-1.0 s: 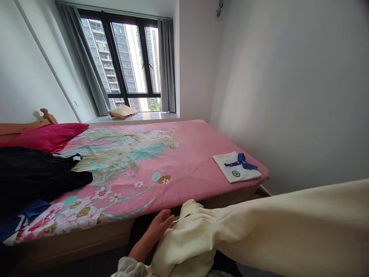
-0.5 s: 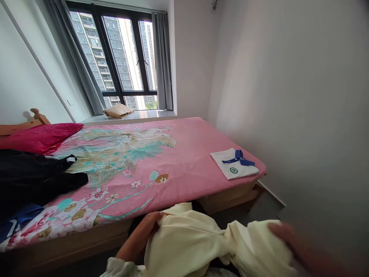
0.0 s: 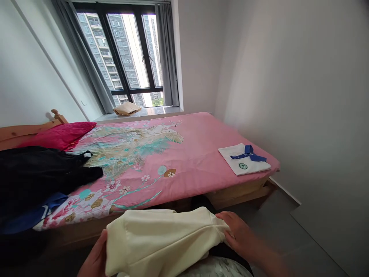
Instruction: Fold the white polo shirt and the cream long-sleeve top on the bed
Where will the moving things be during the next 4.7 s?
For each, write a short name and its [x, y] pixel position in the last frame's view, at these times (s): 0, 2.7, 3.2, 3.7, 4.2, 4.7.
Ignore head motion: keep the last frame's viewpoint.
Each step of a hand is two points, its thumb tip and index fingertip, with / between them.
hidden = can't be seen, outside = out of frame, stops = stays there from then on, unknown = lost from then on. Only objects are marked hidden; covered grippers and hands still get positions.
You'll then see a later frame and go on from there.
cream long-sleeve top: [161, 240] [177, 42] [170, 166] [170, 169] stops
left hand: [113, 232]/[122, 227] [78, 14]/[75, 20] [133, 200]/[141, 193] [135, 208]/[137, 205] [139, 198]/[136, 203] [137, 182]/[139, 185]
right hand: [229, 231]/[217, 217] outside unknown

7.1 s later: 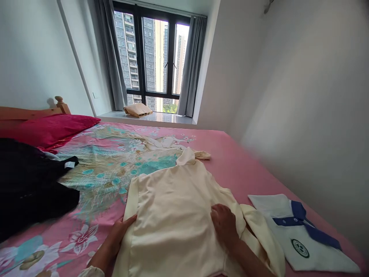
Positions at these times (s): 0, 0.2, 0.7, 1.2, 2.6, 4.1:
cream long-sleeve top: [182, 215] [178, 212] [186, 212] [186, 209] [180, 203] [185, 211]
left hand: [138, 214]/[139, 214] [130, 213]/[134, 213] [135, 214]/[137, 215] [134, 206]/[139, 208] [140, 200]/[141, 199] [140, 208]/[136, 217]
right hand: [214, 212]/[212, 207] [222, 188]/[225, 187] [229, 188]/[231, 184] [196, 196]/[197, 188] [197, 195]/[198, 187] outside/[249, 265]

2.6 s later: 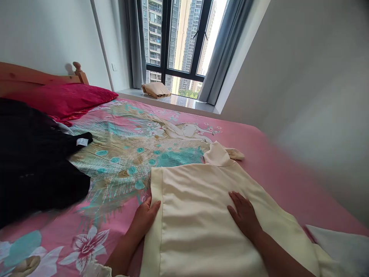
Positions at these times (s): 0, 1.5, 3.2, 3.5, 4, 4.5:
cream long-sleeve top: [210, 215] [227, 237] [229, 242] [239, 265] [231, 255] [246, 260]
left hand: [162, 203]/[161, 199] [164, 219]/[157, 228] unknown
right hand: [231, 206]/[231, 194] outside outside outside outside/[309, 273] outside/[201, 265]

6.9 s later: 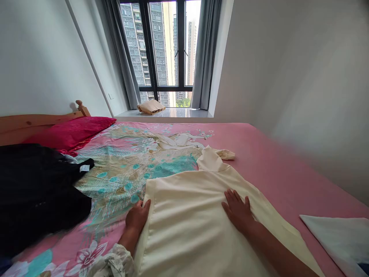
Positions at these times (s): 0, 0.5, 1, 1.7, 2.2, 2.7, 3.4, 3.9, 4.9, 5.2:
cream long-sleeve top: [205, 223] [197, 215] [195, 210] [203, 212] [202, 208] [201, 207] [201, 208] [201, 208] [207, 216] [210, 227]
left hand: [148, 198]/[146, 207] [145, 200]/[147, 206] [145, 202]/[147, 207] [146, 196]/[148, 205] [151, 178]/[150, 181] [151, 178]/[150, 181] [152, 176]/[150, 181] [171, 193]/[171, 184] [173, 187]/[169, 178] [162, 214]/[163, 200]
right hand: [222, 204]/[221, 194] [203, 172]/[203, 171] [193, 167]/[192, 166] [162, 209]/[161, 196] [177, 195]/[177, 184] [241, 170]/[242, 173] [229, 183]/[229, 176] [229, 179]/[229, 175] [244, 193]/[246, 184] [277, 236]/[276, 219]

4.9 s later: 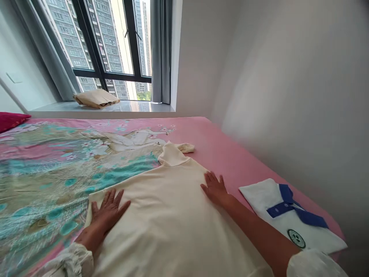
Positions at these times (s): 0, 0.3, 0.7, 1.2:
cream long-sleeve top: [170, 219] [172, 232] [174, 242] [173, 262]
left hand: [130, 199]/[124, 189] [112, 240]/[115, 221] outside/[135, 255] outside
right hand: [202, 186]/[203, 176] [227, 215]/[226, 200] [227, 243]/[223, 220] outside/[243, 266]

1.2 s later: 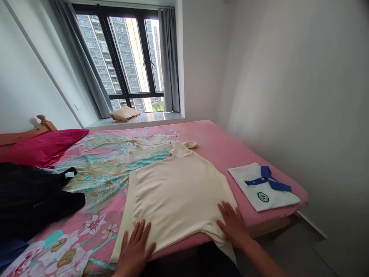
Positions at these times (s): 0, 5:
cream long-sleeve top: [176, 196] [176, 178]
left hand: [153, 241]/[151, 222] [142, 202]/[140, 196]
right hand: [217, 219]/[218, 204] [222, 193]/[217, 189]

